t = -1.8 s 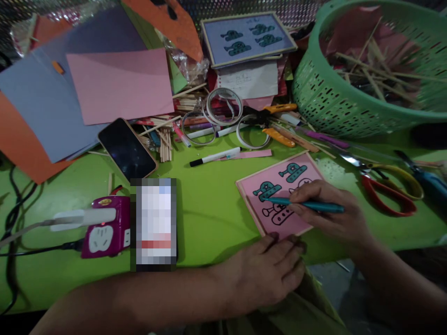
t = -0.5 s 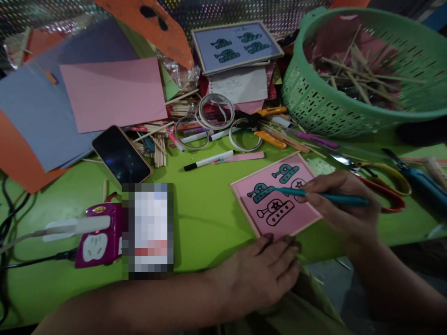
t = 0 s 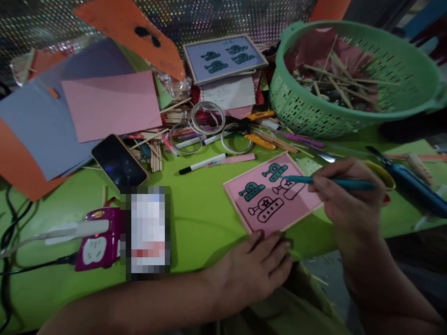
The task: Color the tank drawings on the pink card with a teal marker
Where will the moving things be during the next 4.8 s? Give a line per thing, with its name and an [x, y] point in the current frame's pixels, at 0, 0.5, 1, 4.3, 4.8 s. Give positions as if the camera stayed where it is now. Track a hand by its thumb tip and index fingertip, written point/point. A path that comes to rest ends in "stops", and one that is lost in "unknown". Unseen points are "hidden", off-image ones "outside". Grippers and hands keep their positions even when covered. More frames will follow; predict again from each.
teal marker: [327, 182] [303, 187] [301, 188] [349, 161] [340, 180]
left hand: [276, 271]/[289, 258] [276, 273]/[289, 259] [276, 273]/[291, 259] [262, 281]/[260, 259] [253, 268]/[259, 239]
right hand: [308, 177]/[317, 179] [287, 185]/[293, 189] [283, 186]/[292, 189] [339, 157]/[345, 162] [327, 176]/[324, 176]

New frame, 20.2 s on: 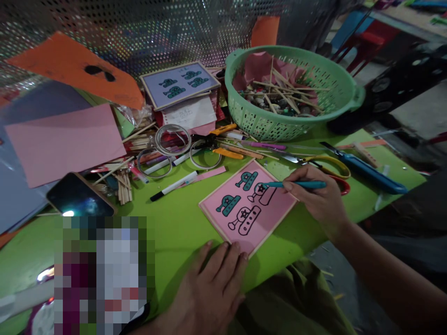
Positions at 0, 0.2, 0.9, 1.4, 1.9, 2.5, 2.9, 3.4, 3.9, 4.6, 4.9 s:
left hand: [239, 291]/[247, 255] [241, 290]/[247, 255] [246, 292]/[247, 255] [240, 291]/[247, 255] [247, 292]/[246, 255] [246, 292]/[246, 254] [248, 293]/[247, 255] [246, 292]/[247, 254] [247, 292]/[246, 255] [240, 291]/[248, 254] [245, 293]/[248, 255]

